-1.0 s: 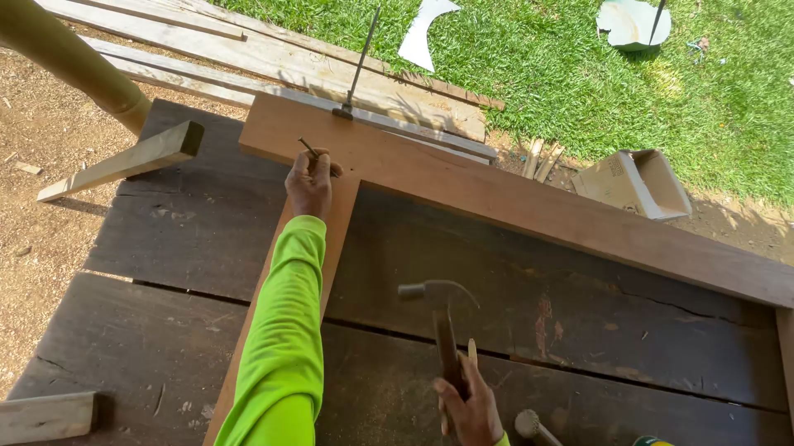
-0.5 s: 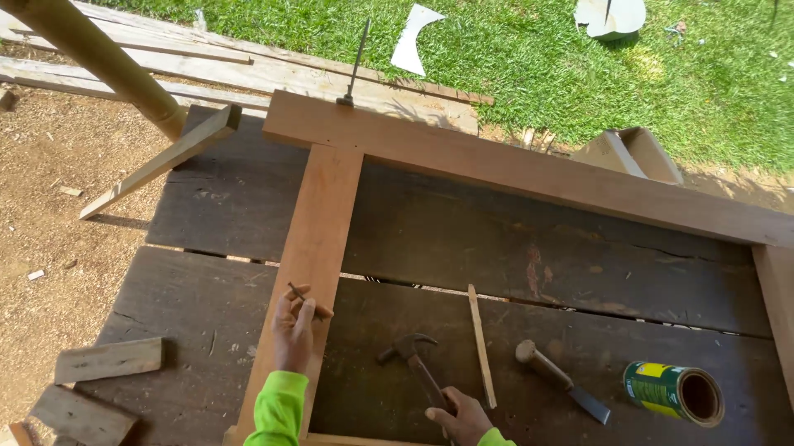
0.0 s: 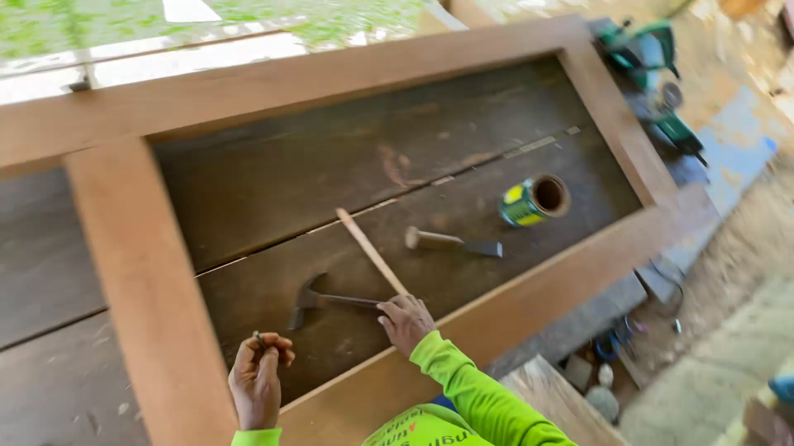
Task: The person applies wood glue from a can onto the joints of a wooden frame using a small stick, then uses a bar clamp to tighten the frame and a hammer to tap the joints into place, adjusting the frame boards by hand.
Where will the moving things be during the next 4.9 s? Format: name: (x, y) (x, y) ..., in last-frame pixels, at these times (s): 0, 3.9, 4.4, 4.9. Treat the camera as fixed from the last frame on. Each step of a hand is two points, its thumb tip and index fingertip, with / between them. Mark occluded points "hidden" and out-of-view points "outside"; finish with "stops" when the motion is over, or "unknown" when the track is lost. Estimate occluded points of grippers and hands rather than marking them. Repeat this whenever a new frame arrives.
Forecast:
flat wooden glue applicator stick: hidden (756, 345) (771, 351) outside
right hand: (383, 318)/(382, 304) (761, 358)/(763, 351) (771, 355)/(769, 356) outside/(791, 347)

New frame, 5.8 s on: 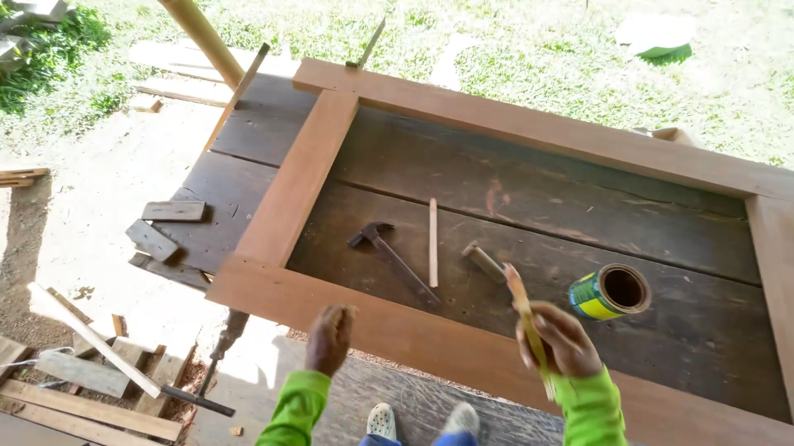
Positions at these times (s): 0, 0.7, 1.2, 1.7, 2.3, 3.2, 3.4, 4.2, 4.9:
flat wooden glue applicator stick: (531, 330) (312, 111) (299, 79) (305, 73) (302, 72) (306, 82) (309, 87) stops
left hand: (352, 310)/(351, 315) (255, 196)/(254, 199) (245, 198)/(243, 202) stops
right hand: (542, 321)/(522, 310) (312, 108)/(311, 108) (297, 78)/(296, 77) (292, 73)/(295, 73) (289, 72)/(292, 73) (297, 78)/(297, 77) (301, 80)/(300, 78) (304, 83)/(305, 82) (305, 82)/(306, 82)

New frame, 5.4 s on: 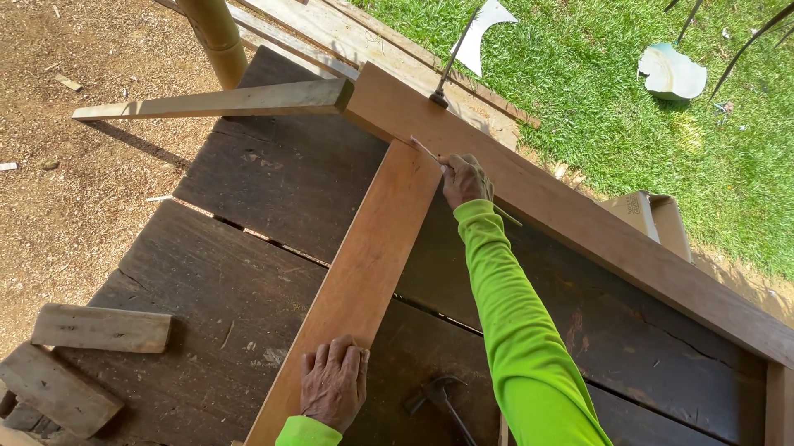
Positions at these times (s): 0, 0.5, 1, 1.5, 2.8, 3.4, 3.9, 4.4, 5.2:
flat wooden glue applicator stick: (459, 175) (455, 180) (446, 184) (443, 184) (481, 196) (482, 196) (480, 195) (469, 198) (490, 198)
right hand: (444, 166)/(442, 161) (447, 167)/(443, 163) (445, 172)/(443, 169) (442, 174)/(439, 170) (469, 183)/(469, 180) (471, 183)/(469, 176) (470, 182)/(468, 176) (468, 188)/(466, 184) (472, 183)/(471, 182)

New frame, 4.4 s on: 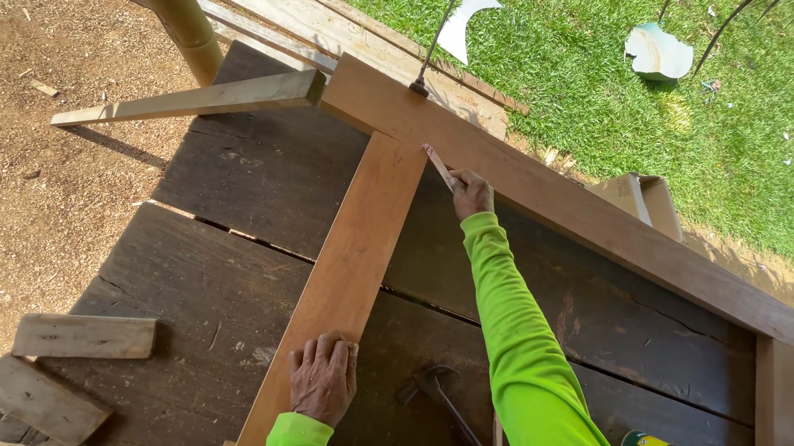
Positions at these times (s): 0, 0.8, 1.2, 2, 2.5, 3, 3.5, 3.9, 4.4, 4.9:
flat wooden glue applicator stick: (455, 191) (476, 190) (474, 191) (473, 191) (451, 196) (447, 189) (445, 192) (457, 190) (464, 192) (456, 190)

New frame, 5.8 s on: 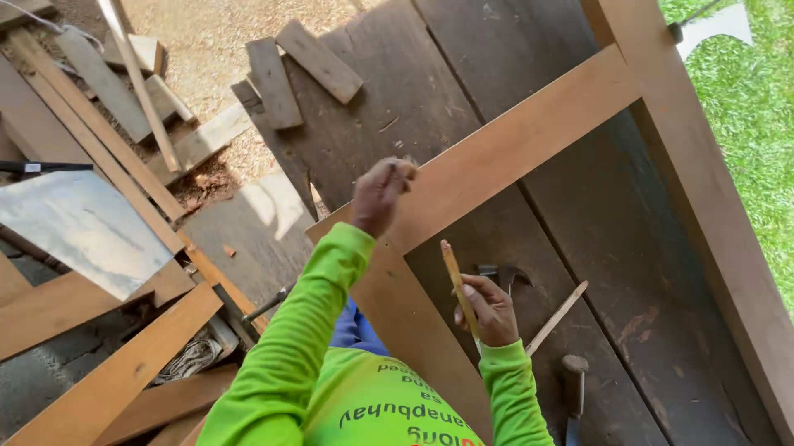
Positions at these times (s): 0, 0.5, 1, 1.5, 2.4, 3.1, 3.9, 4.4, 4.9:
flat wooden glue applicator stick: (462, 292) (401, 291) (396, 293) (407, 302) (416, 296) (420, 261) (424, 250) (426, 253) (431, 255)
left hand: (400, 173)/(408, 180) (181, 349)/(188, 348) (201, 335)/(203, 338) stops
right hand: (472, 286)/(464, 276) (403, 287)/(396, 280) (390, 289)/(386, 280) (382, 294)/(379, 281) (398, 290)/(386, 277) (399, 264)/(382, 260) (403, 255)/(390, 251) (410, 254)/(393, 253) (416, 258)/(399, 256)

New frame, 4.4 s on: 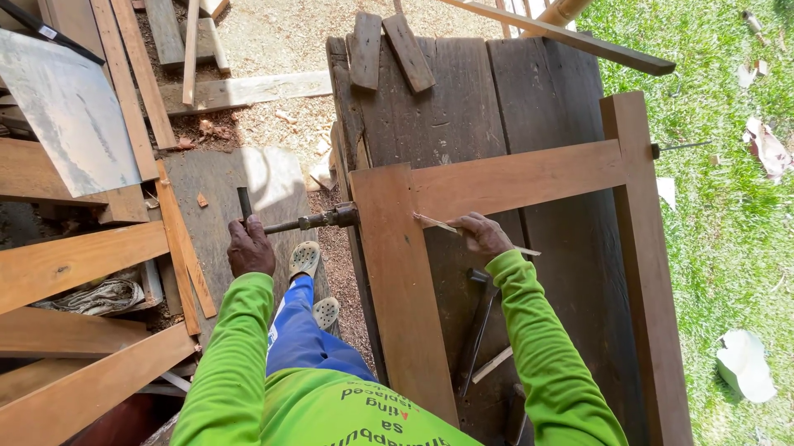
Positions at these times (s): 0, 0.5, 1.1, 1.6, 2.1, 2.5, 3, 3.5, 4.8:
flat wooden glue applicator stick: (476, 234) (478, 238) (460, 228) (468, 227) (463, 237) (473, 228) (479, 205) (475, 217) (474, 216)
right hand: (463, 230)/(450, 224) (463, 237)/(451, 230) (450, 221)/(442, 213) (451, 217)/(445, 210) (443, 221)/(441, 213) (456, 215)/(455, 210) (456, 201)/(451, 196) (458, 212)/(450, 205) (464, 211)/(455, 204)

